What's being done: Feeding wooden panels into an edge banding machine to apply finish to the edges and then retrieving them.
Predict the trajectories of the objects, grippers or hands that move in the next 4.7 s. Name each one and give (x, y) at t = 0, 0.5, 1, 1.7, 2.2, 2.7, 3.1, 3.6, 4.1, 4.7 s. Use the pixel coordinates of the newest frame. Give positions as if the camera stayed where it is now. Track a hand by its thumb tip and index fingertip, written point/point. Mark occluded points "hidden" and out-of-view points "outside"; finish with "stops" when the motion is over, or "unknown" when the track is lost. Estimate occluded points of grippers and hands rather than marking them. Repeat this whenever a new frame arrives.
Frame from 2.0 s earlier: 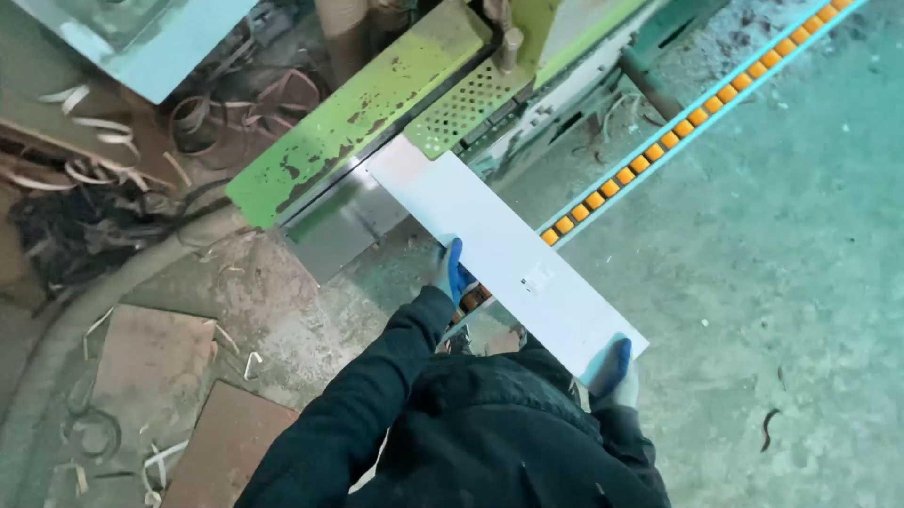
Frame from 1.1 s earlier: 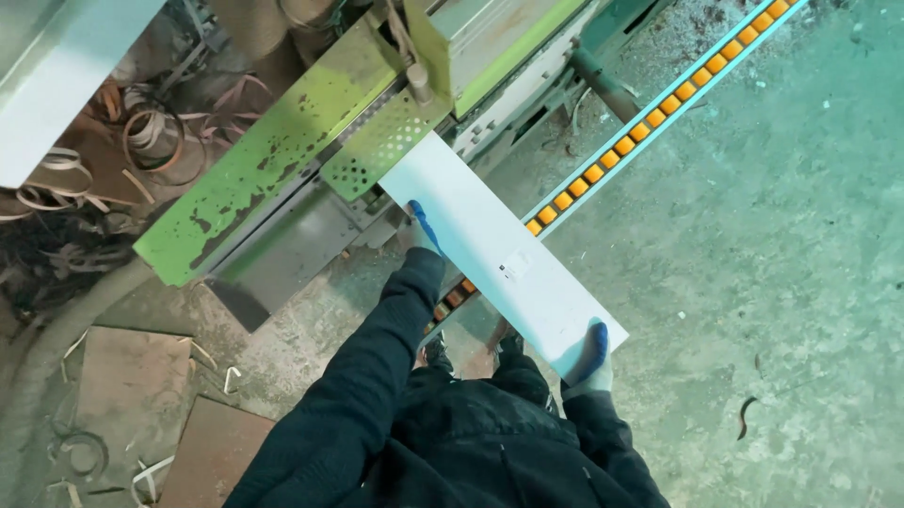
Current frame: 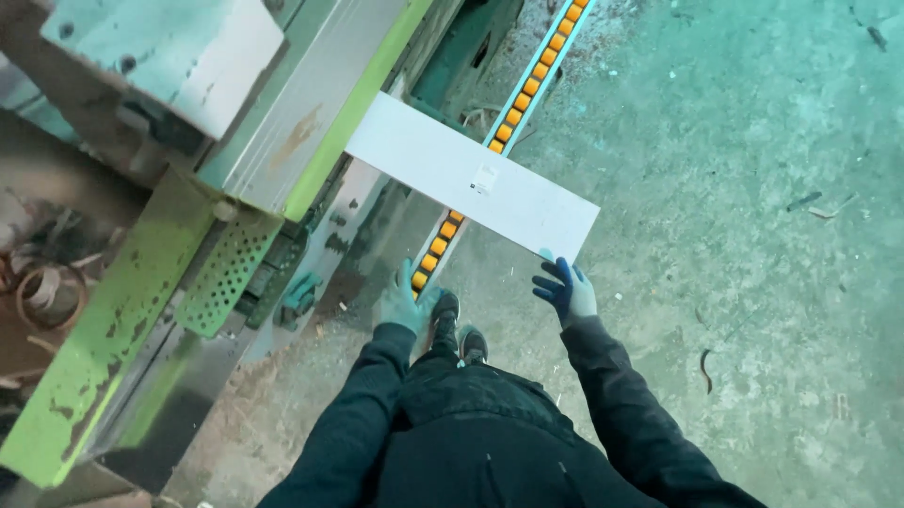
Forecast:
left hand: (437, 288)/(408, 260) (463, 233)/(440, 194) (508, 151)/(482, 118) (542, 77)/(516, 53) (579, 7)/outside outside outside outside outside outside
right hand: (563, 257)/(560, 255) (565, 212)/(565, 209) (645, 135)/(637, 139) (705, 100)/(689, 110) outside/(717, 4) outside outside outside outside outside

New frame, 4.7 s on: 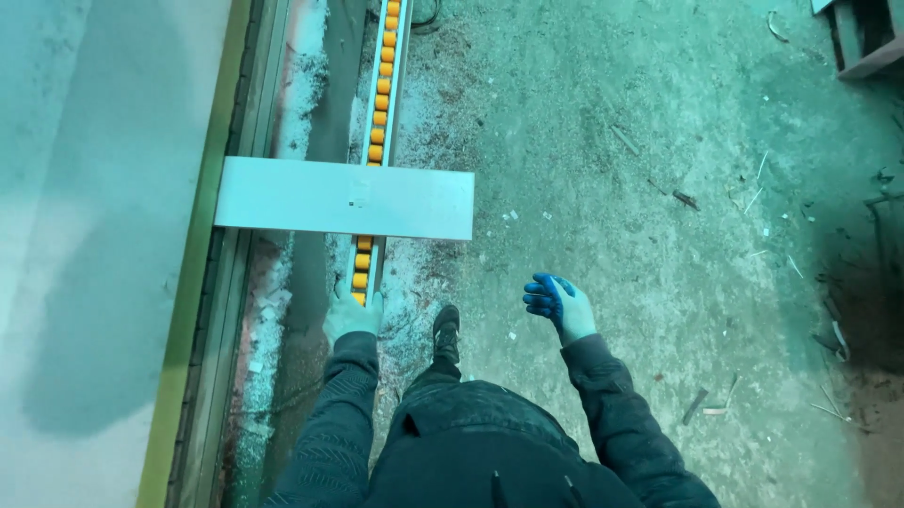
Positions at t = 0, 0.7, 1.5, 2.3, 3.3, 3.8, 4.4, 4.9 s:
left hand: (378, 294)/(343, 283) (385, 205)/(350, 195) (404, 101)/(368, 98) (412, 8)/(379, 7) outside outside outside outside
right hand: (546, 274)/(535, 275) (530, 191)/(516, 196) (597, 21)/(583, 33) outside outside outside outside outside

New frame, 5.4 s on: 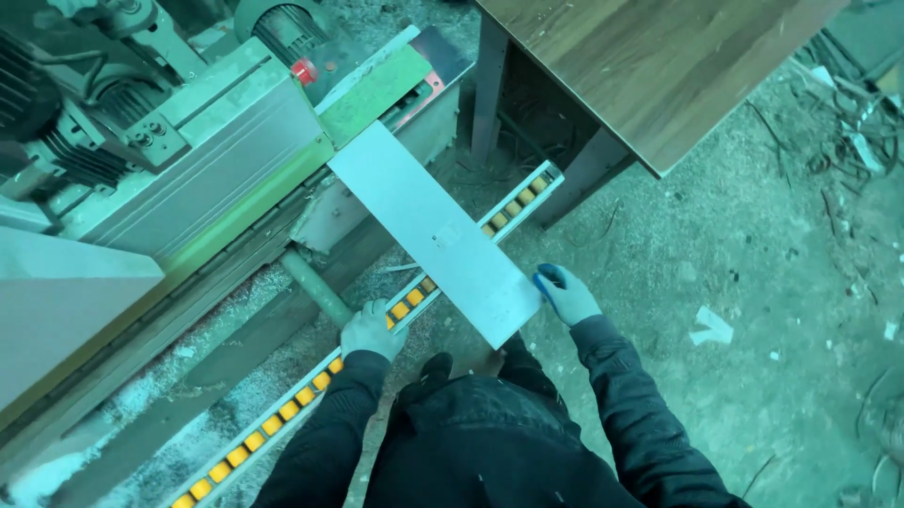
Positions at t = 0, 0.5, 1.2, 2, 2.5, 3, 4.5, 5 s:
white rectangular panel with label: (434, 233) (443, 232) (450, 495) outside outside outside hidden hidden
left hand: (407, 321)/(384, 302) (400, 323)/(370, 287) outside outside outside outside outside unknown
right hand: (534, 274)/(539, 262) (494, 280)/(503, 286) (442, 326)/(428, 330) outside outside outside outside outside

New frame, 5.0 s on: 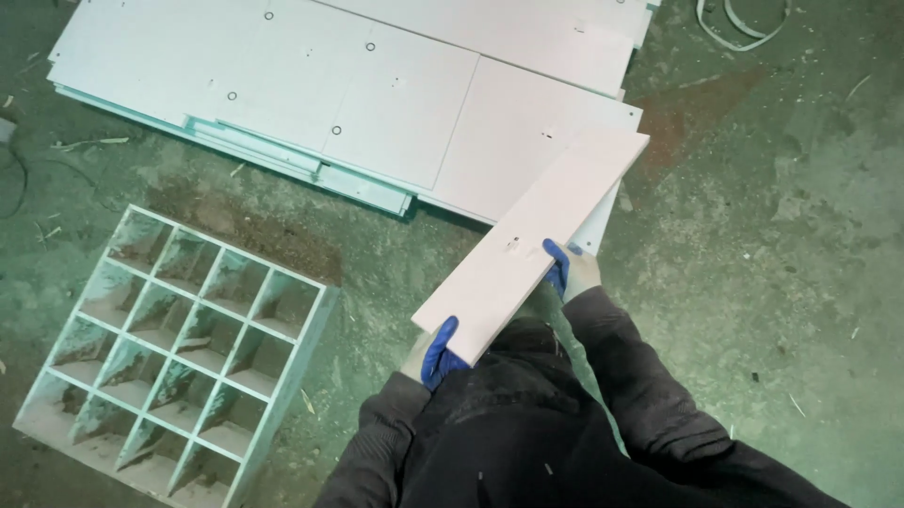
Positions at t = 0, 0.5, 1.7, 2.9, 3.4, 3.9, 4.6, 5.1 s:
white rectangular panel with label: (533, 246) (521, 105) (453, 40) hidden hidden hidden hidden hidden
left hand: (458, 315)/(460, 311) (372, 221)/(378, 230) (397, 168)/(397, 169) outside outside outside outside outside
right hand: (541, 237)/(551, 242) (519, 136)/(525, 143) (391, 94)/(396, 93) outside outside outside outside outside

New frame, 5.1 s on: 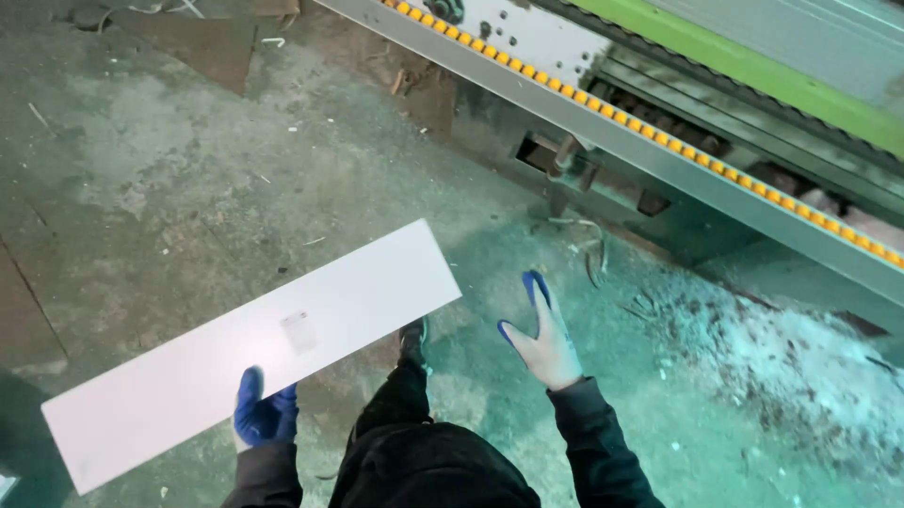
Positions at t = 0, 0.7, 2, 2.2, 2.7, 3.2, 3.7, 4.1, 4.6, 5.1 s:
long white rectangular panel with label: (261, 350) outside outside outside outside outside outside (583, 178) stops
left hand: (242, 374)/(259, 357) (302, 49)/(302, 56) outside outside outside outside outside (379, 34)/(387, 29) (427, 75)/(453, 56) (475, 90)/(502, 70)
right hand: (502, 326)/(526, 276) (475, 58)/(473, 74) outside outside outside outside (489, 22)/(522, 42) (479, 51)/(496, 59) (461, 144)/(472, 156) (471, 194)/(475, 205)

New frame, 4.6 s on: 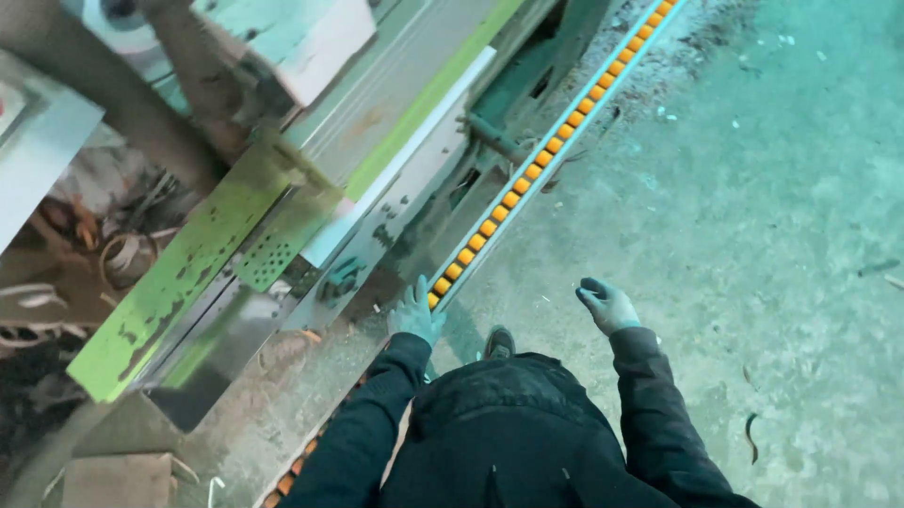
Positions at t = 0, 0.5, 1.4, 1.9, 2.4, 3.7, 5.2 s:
left hand: (446, 314)/(420, 277) (485, 258)/(457, 218) (613, 90)/(593, 52) (657, 25)/outside outside outside outside
right hand: (578, 289)/(581, 277) (652, 288)/(652, 284) (690, 124)/(688, 125) (744, 76)/(737, 80) outside outside outside

